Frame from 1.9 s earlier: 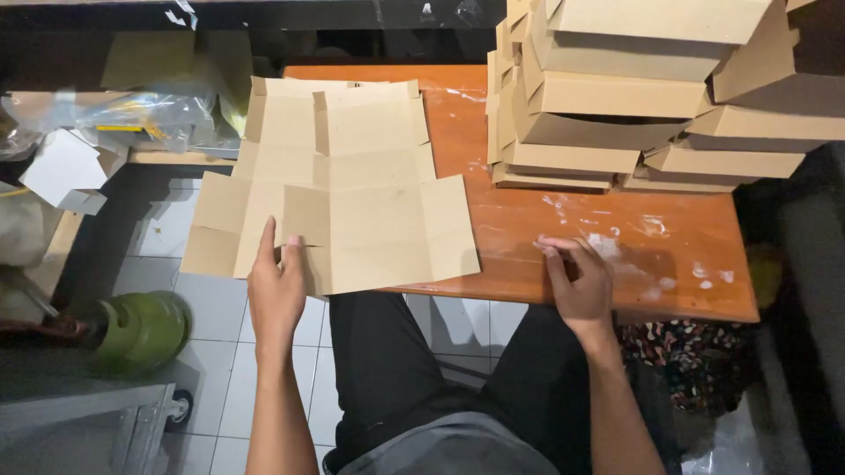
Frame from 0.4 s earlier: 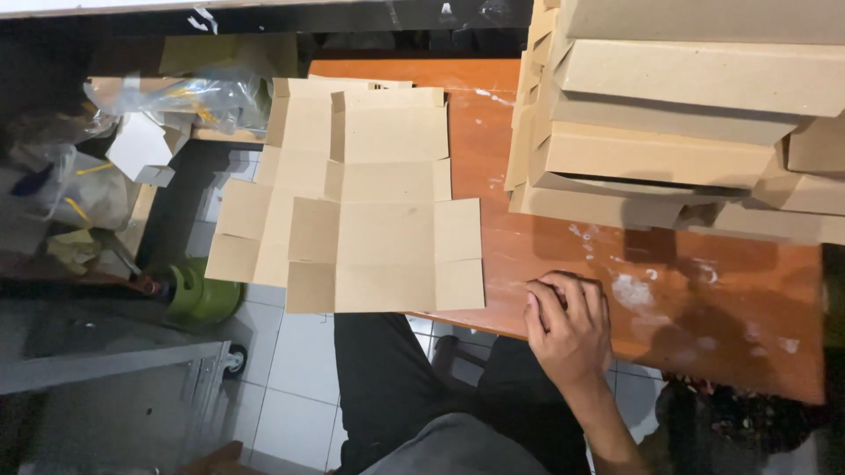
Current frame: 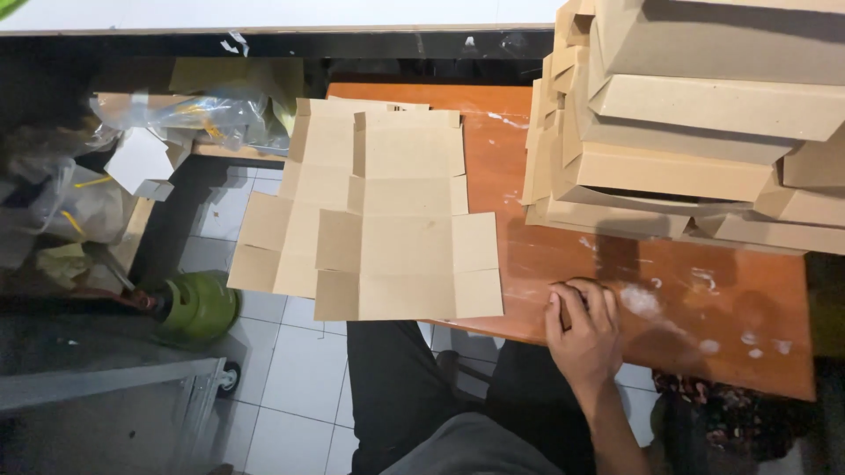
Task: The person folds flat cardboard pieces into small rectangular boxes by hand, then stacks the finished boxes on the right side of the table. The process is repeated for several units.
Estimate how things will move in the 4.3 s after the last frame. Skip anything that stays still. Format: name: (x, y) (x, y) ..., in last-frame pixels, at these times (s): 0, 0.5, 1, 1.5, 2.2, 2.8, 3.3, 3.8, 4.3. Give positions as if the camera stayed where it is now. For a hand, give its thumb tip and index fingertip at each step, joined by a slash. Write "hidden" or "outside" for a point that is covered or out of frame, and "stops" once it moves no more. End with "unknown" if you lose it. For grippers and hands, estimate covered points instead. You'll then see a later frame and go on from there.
tan cardboard box blank: (408, 216) (408, 216) (408, 216) (414, 212) (421, 228) (411, 217) (416, 226) (423, 223) (434, 240)
right hand: (556, 296)/(553, 292) (556, 304)/(549, 304) (550, 308)/(546, 305) (503, 311)/(505, 295) (508, 273)/(522, 245) (426, 311)/(435, 260) (468, 324)/(478, 286) (454, 330)/(443, 307) (471, 338)/(497, 300)

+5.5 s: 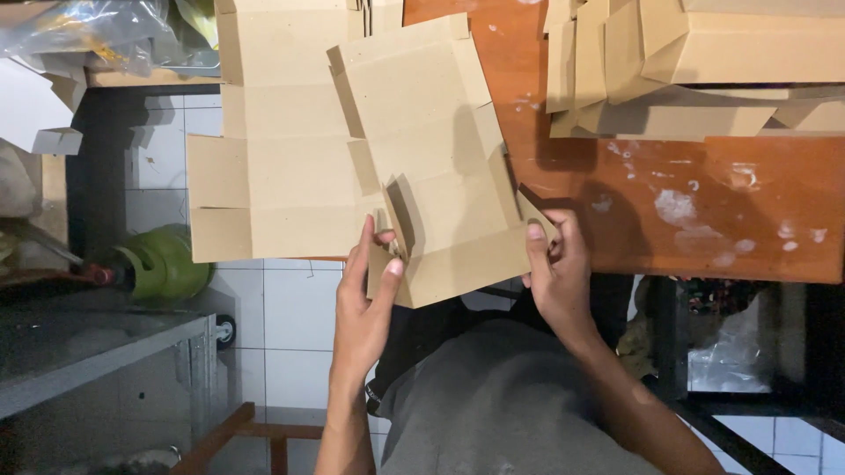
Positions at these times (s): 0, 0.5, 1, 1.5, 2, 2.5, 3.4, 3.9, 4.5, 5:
tan cardboard box blank: (429, 161) (415, 148) (420, 140) (427, 162) (433, 175) (433, 184) (447, 204) (459, 209) (480, 199) (469, 205)
left hand: (399, 265)/(370, 219) (404, 198)/(333, 170) (391, 207)/(366, 165) (390, 209)/(374, 162) (367, 202)/(367, 177) (370, 188)/(331, 138) (398, 192)/(382, 172) (407, 218)/(382, 175) (433, 256)/(387, 152) (421, 250)/(408, 154)
right hand: (538, 229)/(535, 222) (497, 220)/(498, 203) (487, 207)/(499, 196) (511, 200)/(506, 168) (496, 177)/(513, 125) (490, 162)/(530, 114) (502, 175)/(509, 166) (515, 171)/(513, 158) (560, 175)/(533, 156) (573, 178)/(540, 163)

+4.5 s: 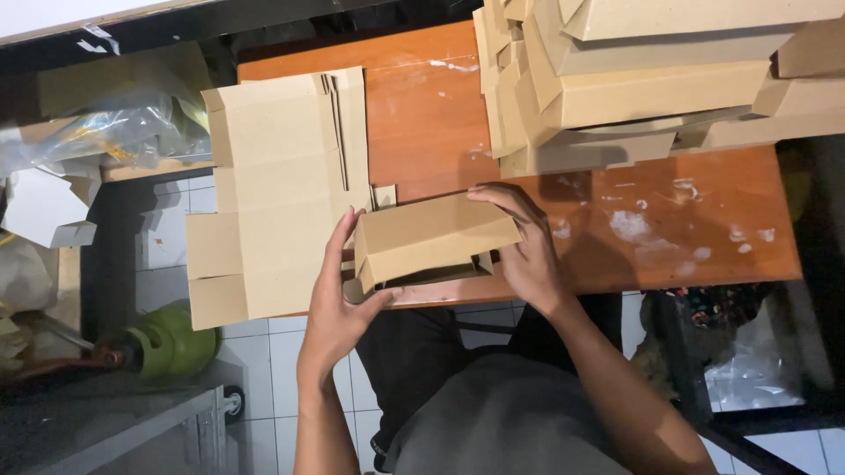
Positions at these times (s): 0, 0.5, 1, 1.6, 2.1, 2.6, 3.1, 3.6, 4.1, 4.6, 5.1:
tan cardboard box blank: (433, 241) (425, 247) (425, 266) (421, 255) (417, 245) (417, 239) (423, 238) (454, 243) (472, 240) (493, 242) (488, 241)
left hand: (401, 297)/(348, 211) (392, 293)/(368, 210) (384, 302)/(370, 215) (383, 287)/(357, 219) (396, 278)/(359, 213) (395, 267)/(355, 212) (404, 275)/(360, 219) (424, 283)/(408, 232) (439, 283)/(423, 230) (454, 286)/(435, 232) (459, 283)/(432, 232)
right hand: (498, 212)/(471, 199) (510, 213)/(478, 204) (502, 259)/(479, 233) (467, 301)/(474, 232) (463, 288)/(459, 239) (454, 297)/(451, 246) (467, 283)/(466, 243) (499, 287)/(496, 250) (513, 287)/(512, 248) (526, 285)/(525, 244) (514, 285)/(543, 233)

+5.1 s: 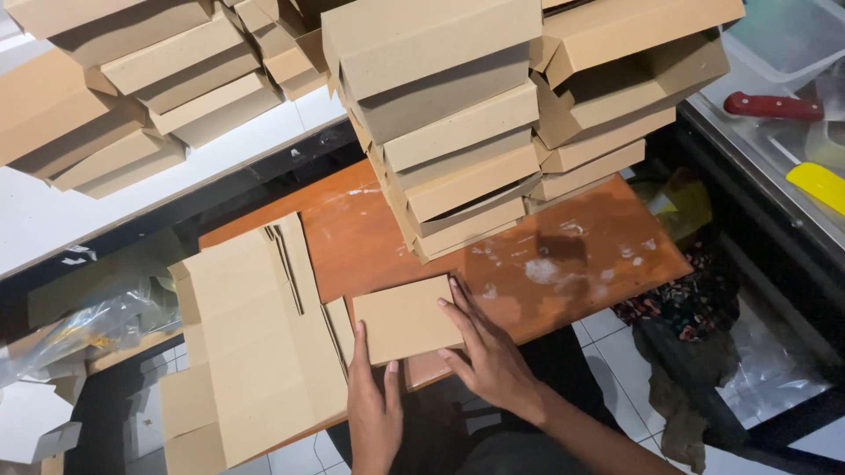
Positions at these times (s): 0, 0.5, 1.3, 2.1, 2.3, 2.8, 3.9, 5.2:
tan cardboard box blank: (407, 319) (398, 340) outside (399, 2) (399, 2) hidden hidden hidden
tan cardboard box blank: (253, 339) (253, 339) (253, 339) (253, 339) (253, 339) (239, 351) (144, 416) (320, 352)
left hand: (389, 362)/(358, 326) (372, 400)/(329, 358) outside (277, 67)/outside (174, 263)/(152, 222) (167, 404)/(143, 404) outside outside
right hand: (438, 350)/(440, 299) (450, 367)/(459, 315) outside unknown

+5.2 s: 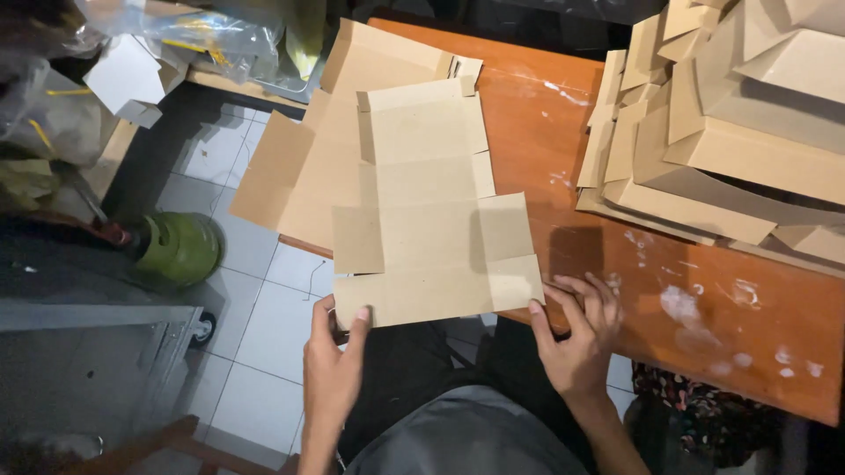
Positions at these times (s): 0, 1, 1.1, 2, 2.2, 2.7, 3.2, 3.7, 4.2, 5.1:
tan cardboard box blank: (429, 211) (443, 201) (442, 194) (472, 211) (473, 219) (482, 211) (483, 228) (481, 226) (471, 232) (463, 177)
left hand: (356, 309)/(353, 302) (358, 277)/(360, 251) (373, 277)/(371, 248) (384, 217)/(387, 202) (407, 209)/(416, 200) (427, 199)/(428, 192) (428, 168)/(422, 159) (409, 149)/(407, 143) (393, 124)/(397, 122) (376, 70)/(398, 60)
right hand: (534, 301)/(544, 287) (543, 259)/(554, 219) (545, 255)/(552, 212) (526, 205)/(531, 161) (519, 198)/(506, 173) (508, 185)/(489, 179) (505, 166)/(503, 143) (503, 182)/(503, 148) (528, 212)/(517, 159) (549, 270)/(540, 211)

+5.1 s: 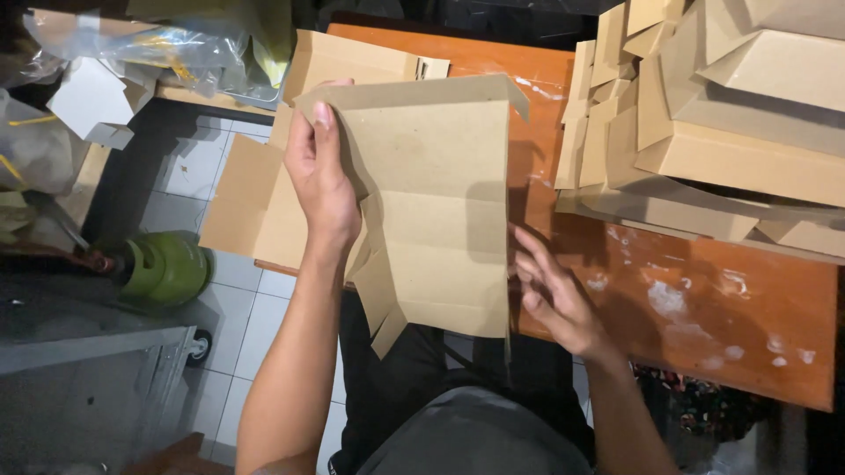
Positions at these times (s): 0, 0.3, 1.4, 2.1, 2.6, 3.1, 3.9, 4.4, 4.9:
tan cardboard box blank: (422, 211) (424, 197) (455, 211) (444, 223) (415, 211) (414, 205) (434, 216) (457, 237) (460, 252)
left hand: (319, 108)/(346, 91) (293, 108)/(316, 73) (376, 226)/(378, 174) (383, 209)/(378, 192) (348, 213)/(338, 183) (373, 209)/(376, 196) (365, 221)/(374, 198) (398, 248)/(419, 238) (385, 268)/(419, 231)
right hand: (524, 295)/(514, 229) (509, 306)/(530, 224) (528, 261)/(532, 228) (535, 263)/(534, 230) (555, 259)/(550, 232) (551, 247)/(538, 222) (507, 241)/(512, 211) (515, 235)/(529, 212) (509, 225)/(504, 199)

